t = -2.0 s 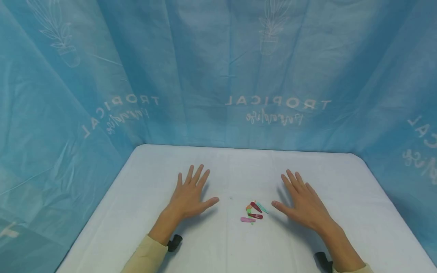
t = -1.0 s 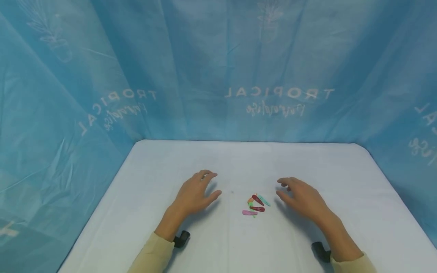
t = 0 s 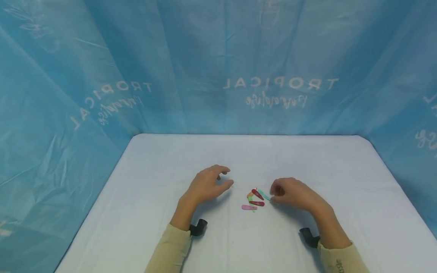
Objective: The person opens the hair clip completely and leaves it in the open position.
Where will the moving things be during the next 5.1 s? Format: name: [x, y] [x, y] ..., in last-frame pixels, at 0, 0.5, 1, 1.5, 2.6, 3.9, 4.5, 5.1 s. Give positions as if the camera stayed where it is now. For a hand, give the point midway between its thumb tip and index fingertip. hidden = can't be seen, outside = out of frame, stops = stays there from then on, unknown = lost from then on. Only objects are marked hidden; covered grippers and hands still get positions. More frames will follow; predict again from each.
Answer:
light teal snap hair clip: [264, 195] [264, 195] [264, 195] [265, 196] [268, 191] [263, 187] [259, 185] [255, 182]
right hand: [274, 198] [272, 200] [271, 200] [272, 200] [278, 194] [274, 191] [269, 190] [265, 187]

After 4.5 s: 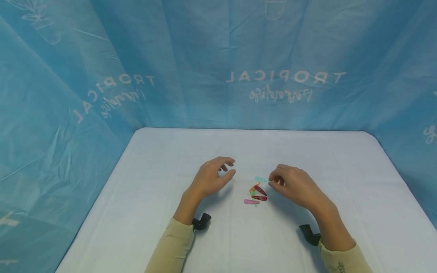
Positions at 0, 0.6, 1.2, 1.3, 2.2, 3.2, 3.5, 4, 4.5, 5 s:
light teal snap hair clip: [262, 180] [258, 177] [254, 176] [254, 176] [253, 178] [252, 179] [252, 180] [251, 179] stops
left hand: [235, 167] [237, 168] [241, 170] [242, 171] [246, 178] [247, 181] [247, 182] [246, 179] stops
right hand: [272, 185] [268, 182] [263, 181] [263, 181] [262, 183] [261, 184] [260, 184] [260, 184] [260, 181] [259, 180]

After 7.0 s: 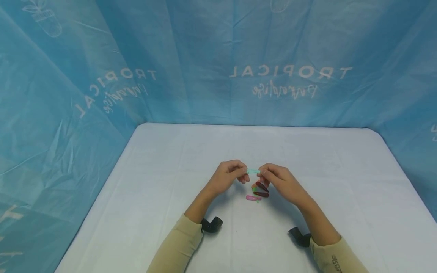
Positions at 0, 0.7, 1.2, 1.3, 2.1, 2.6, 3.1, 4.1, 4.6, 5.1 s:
light teal snap hair clip: [253, 171] [253, 172] [253, 171] [253, 171] [251, 170] [249, 169] [247, 167] [243, 172] stops
left hand: [248, 172] [248, 173] [248, 172] [248, 172] [246, 172] [244, 170] [243, 169] [238, 174] stops
right hand: [261, 175] [262, 175] [262, 176] [262, 175] [264, 173] [267, 176] [268, 182] [270, 187] [270, 190] [269, 193]

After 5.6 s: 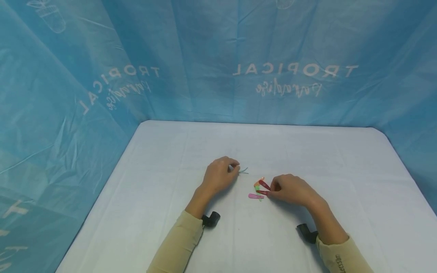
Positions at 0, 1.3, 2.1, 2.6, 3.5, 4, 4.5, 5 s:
red snap hair clip: [264, 193] [265, 194] [265, 193] [265, 186] [264, 182] [263, 179] [262, 178] [261, 176]
left hand: [239, 167] [243, 163] [243, 163] [243, 164] [246, 167] [247, 169] [248, 170] [252, 171]
right hand: [272, 195] [272, 195] [273, 196] [273, 191] [272, 186] [270, 184] stops

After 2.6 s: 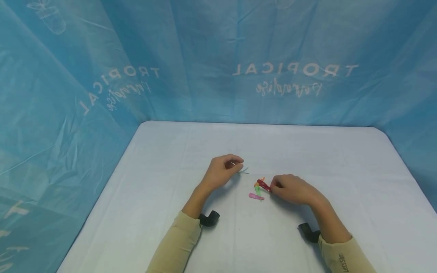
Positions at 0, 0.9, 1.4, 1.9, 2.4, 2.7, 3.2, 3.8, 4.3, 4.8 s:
red snap hair clip: [265, 187] [264, 182] [263, 179] [262, 178] [261, 176] [259, 176] [258, 178] [256, 177] [258, 174] [257, 172]
left hand: [243, 164] [246, 167] [246, 169] [248, 170] [252, 171] [253, 174] [253, 176] [252, 174] stops
right hand: [273, 191] [272, 186] [270, 184] [269, 183] [268, 182] [267, 182] [266, 184] [263, 184] [265, 177] [264, 174]

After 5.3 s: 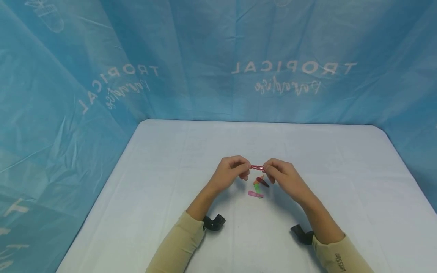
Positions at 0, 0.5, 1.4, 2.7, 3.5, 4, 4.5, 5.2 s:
red snap hair clip: [257, 168] [257, 166] [256, 164] [255, 163] [247, 165] [245, 171] [246, 172] [247, 175]
left hand: [252, 167] [251, 165] [251, 165] [249, 164] [243, 166] [242, 169] [241, 172] [242, 174]

